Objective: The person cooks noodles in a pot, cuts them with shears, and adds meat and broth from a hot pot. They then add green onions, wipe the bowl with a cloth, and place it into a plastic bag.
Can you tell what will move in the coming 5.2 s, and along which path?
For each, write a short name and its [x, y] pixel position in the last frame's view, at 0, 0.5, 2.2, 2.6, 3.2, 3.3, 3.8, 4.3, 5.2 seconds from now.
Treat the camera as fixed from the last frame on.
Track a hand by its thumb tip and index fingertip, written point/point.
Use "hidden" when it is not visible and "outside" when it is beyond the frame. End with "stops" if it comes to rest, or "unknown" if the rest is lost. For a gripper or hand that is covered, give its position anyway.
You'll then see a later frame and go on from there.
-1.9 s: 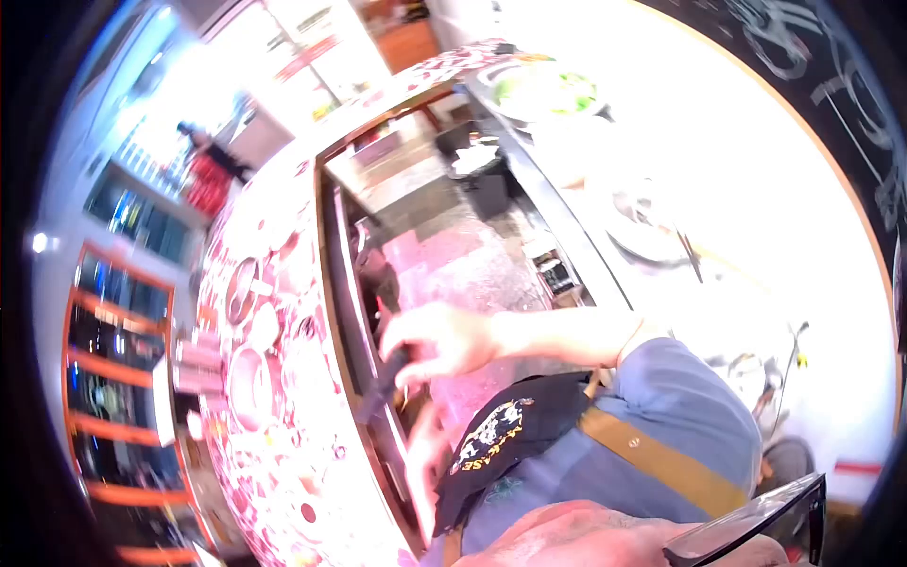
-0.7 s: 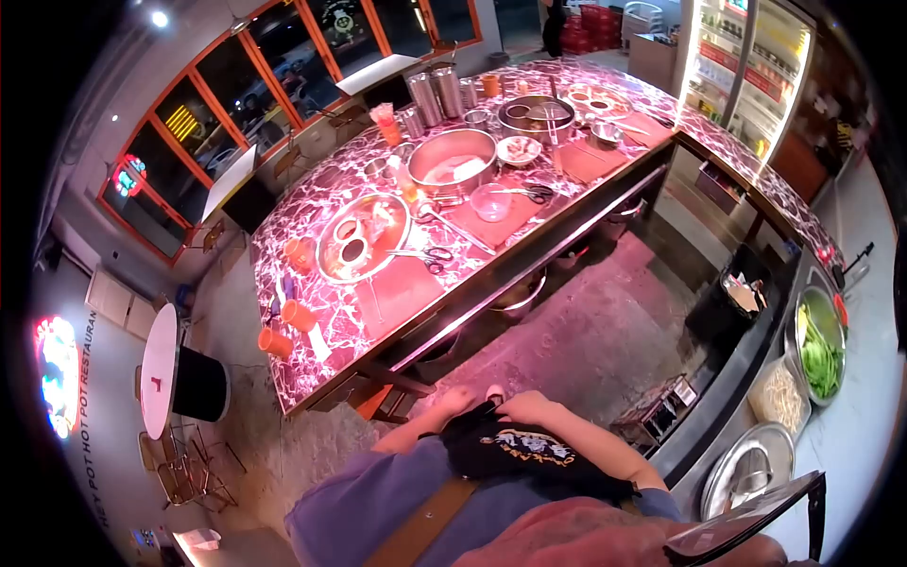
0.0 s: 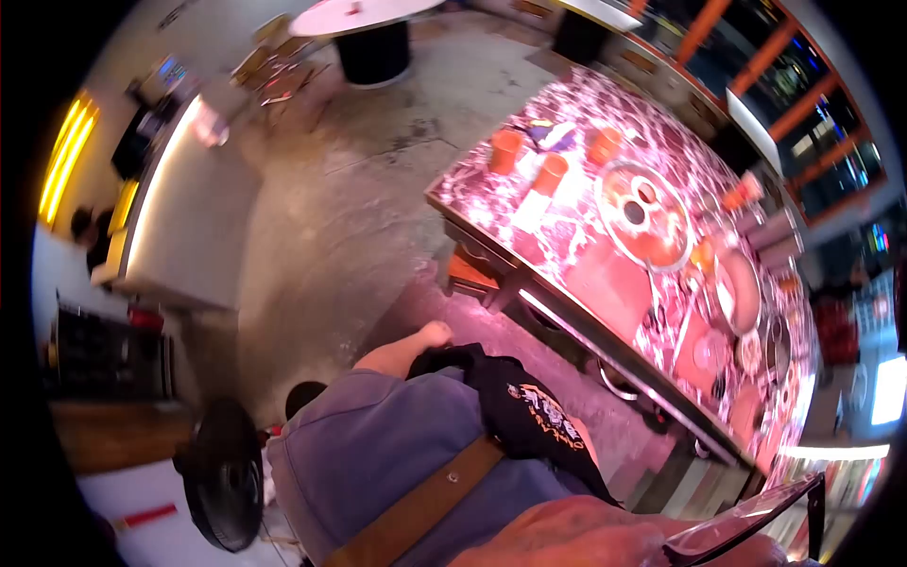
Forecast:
black-handled kitchen shears: [720, 378] [720, 378] [720, 378] [720, 378] [720, 378] [720, 378] [720, 378] [720, 372] [733, 395]
left hand: [451, 339]/[447, 341] [362, 406]/[360, 408] [345, 293]/[345, 298] [430, 338]/[426, 341] [565, 312]/[559, 315] [586, 310]/[583, 311] [616, 285]/[615, 283] [620, 301]/[616, 291] [596, 269]/[592, 262]
right hand: [557, 418]/[556, 413] [498, 327]/[499, 327] [507, 442]/[503, 445] [536, 419]/[532, 423] [541, 465]/[535, 466] [548, 453]/[544, 454] [639, 407]/[632, 407] [717, 386]/[723, 385] [732, 400]/[732, 396]

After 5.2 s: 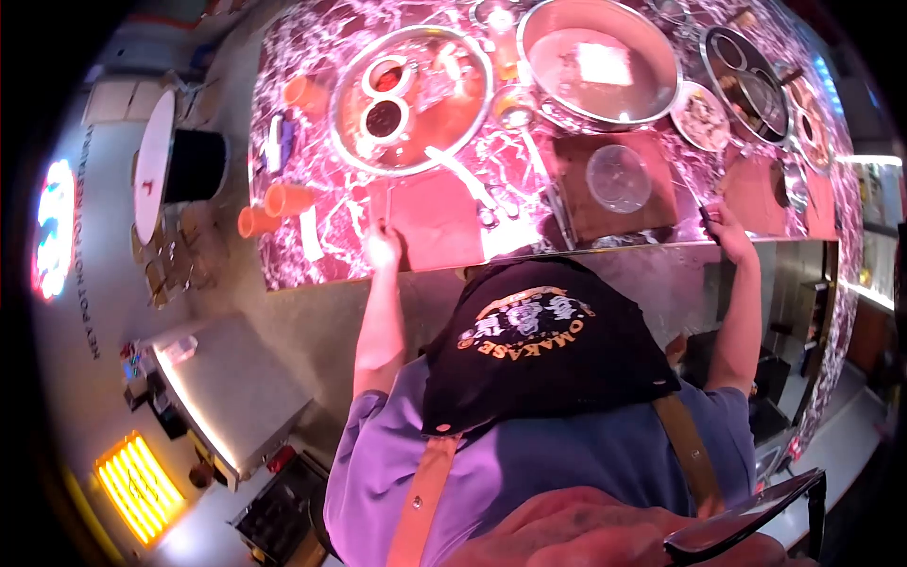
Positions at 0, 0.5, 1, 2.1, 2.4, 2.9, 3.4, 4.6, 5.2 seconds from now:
black-handled kitchen shears: [703, 213] [643, 84] [617, 80] [626, 57] [615, 61] [669, 54] [693, 53] [665, 194] [653, 206]
thin metal tongs: [388, 210] [375, 244] hidden [562, 61] [569, 66] [590, 43] [611, 35] [585, 173] [577, 159]
block of instant noodles: [604, 64] [604, 64] [600, 62] [591, 65] [582, 64] [616, 40] [640, 35] [618, 175] [613, 175]
left hand: [389, 226]/[382, 223] [380, 263]/[381, 265] [426, 391]/[427, 394] [556, 55]/[551, 58] [569, 65]/[565, 64] [599, 39]/[579, 36] [610, 34]/[597, 28] [571, 177]/[566, 175] [594, 185]/[583, 189]
right hand: [705, 220]/[705, 212] [653, 102]/[666, 87] [631, 89]/[637, 77] [640, 63]/[632, 49] [631, 72]/[622, 61] [691, 71]/[681, 50] [717, 82]/[706, 53] [692, 209]/[683, 188] [673, 242]/[675, 213]

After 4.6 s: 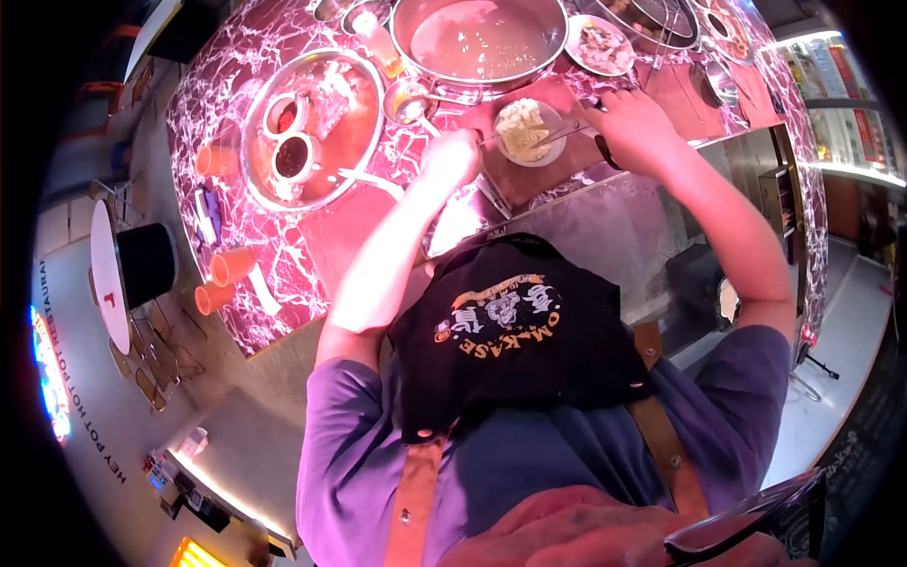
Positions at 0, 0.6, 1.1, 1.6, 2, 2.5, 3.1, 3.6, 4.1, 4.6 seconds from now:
black-handled kitchen shears: [574, 130] [572, 147] [560, 158] [360, 245] [352, 264] [364, 164] [345, 147] [368, 133] [369, 148] [342, 170]
thin metal tongs: [493, 139] [482, 129] [434, 153] [300, 253] [293, 270] [286, 267] [296, 286] [283, 286] [279, 246] [287, 228]
clear plastic bowl: [530, 133] [529, 134] [498, 155] [326, 245] stops
block of instant noodles: [523, 129] [523, 131] [492, 160] [326, 251] stops
piece of cooked meat: hidden hidden hidden hidden hidden hidden hidden [332, 143] [316, 161] [291, 195]
left hand: [477, 148]/[473, 148] [506, 148]/[498, 155] [464, 174]/[462, 178] [317, 269]/[323, 274] [301, 285]/[313, 289] [293, 284]/[297, 277] [301, 305]/[300, 297] [286, 303]/[286, 296] [277, 264]/[280, 256] [284, 243]/[289, 236]
right hand: [609, 135]/[592, 117] [604, 176]/[597, 146] [604, 186]/[582, 151] [383, 254]/[360, 232] [375, 282]/[362, 253] [380, 185]/[385, 156] [357, 154]/[368, 136] [387, 141]/[381, 124] [387, 153]/[373, 146] [369, 176]/[347, 160]

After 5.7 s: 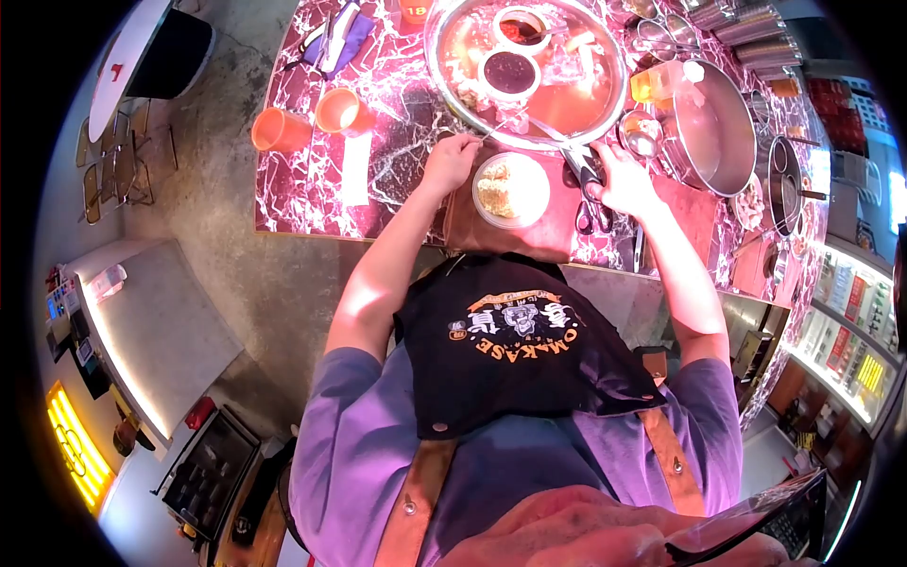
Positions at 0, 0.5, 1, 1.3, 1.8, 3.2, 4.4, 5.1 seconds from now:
black-handled kitchen shears: [574, 153] [561, 151] [572, 152] [567, 151] [530, 230] [535, 261] [534, 240] [539, 243]
thin metal tongs: [489, 132] [497, 134] [487, 132] [484, 129] [476, 189] [480, 248] [477, 224] [479, 228]
piece of cooked meat: [510, 118] [516, 123] [508, 115] [502, 122] [491, 155] [508, 215] [499, 199] [501, 205]
left hand: [476, 144]/[477, 144] [481, 147]/[484, 147] [473, 142]/[481, 148] [473, 141]/[480, 147] [464, 211]/[477, 210] [461, 273]/[471, 273] [472, 245]/[477, 253] [474, 249]/[474, 245]
right hand: [595, 184]/[596, 144] [569, 175]/[578, 138] [586, 183]/[590, 145] [588, 177]/[586, 146] [536, 247]/[529, 230] [538, 271]/[538, 249] [539, 281]/[549, 253] [546, 279]/[557, 253]

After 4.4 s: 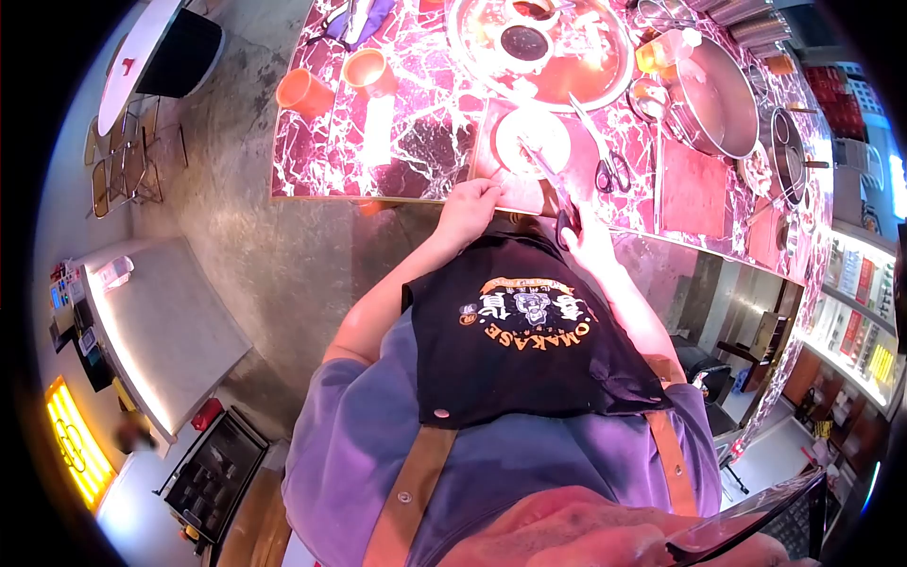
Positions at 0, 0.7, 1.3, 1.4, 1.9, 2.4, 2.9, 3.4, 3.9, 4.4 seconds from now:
black-handled kitchen shears: [558, 190] [563, 192] [560, 190] [562, 194] [577, 200] [568, 192] [569, 190] [582, 199] stops
right hand: [566, 231]/[574, 203] [572, 229]/[582, 201] [566, 230]/[574, 200] [571, 232]/[576, 203] [576, 239]/[599, 200] [577, 231]/[587, 198] [568, 224]/[589, 191] [587, 236]/[601, 201] [591, 235]/[598, 202] [594, 233]/[602, 198]

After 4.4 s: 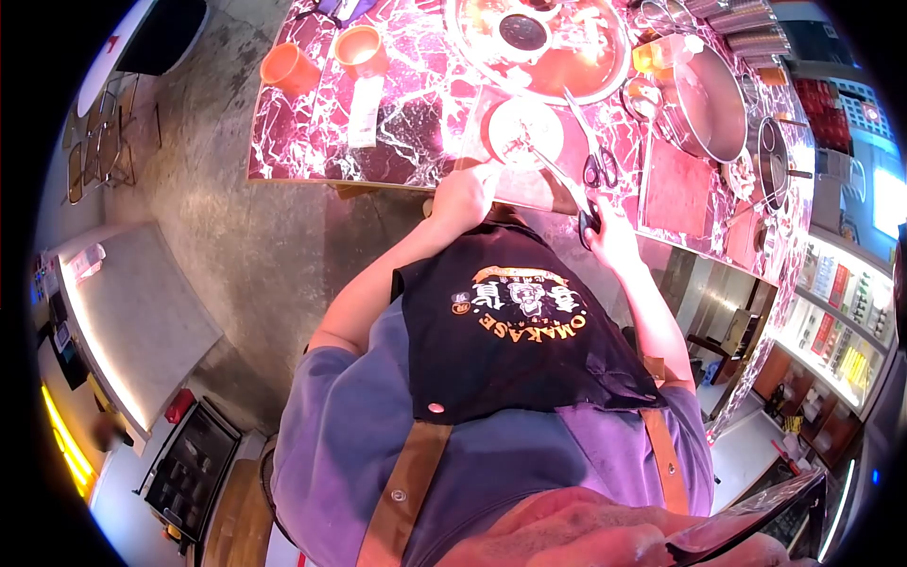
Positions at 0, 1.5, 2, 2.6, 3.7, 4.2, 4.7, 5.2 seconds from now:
black-handled kitchen shears: [578, 196] [598, 148] [565, 92] [606, 92] [574, 94] stops
thin metal tongs: [500, 157] [461, 135] [496, 78] [496, 83] [500, 91] stops
left hand: [494, 181]/[495, 174] [452, 145]/[450, 144] [473, 84]/[471, 90] [481, 88]/[478, 89] [494, 101]/[499, 105] [489, 98]/[495, 102] stops
right hand: [583, 228]/[593, 194] [601, 182]/[612, 151] [589, 106]/[587, 83] [614, 98]/[600, 92] [584, 117]/[590, 85] [577, 118]/[585, 86] [584, 119]/[583, 93] [587, 118]/[583, 97]

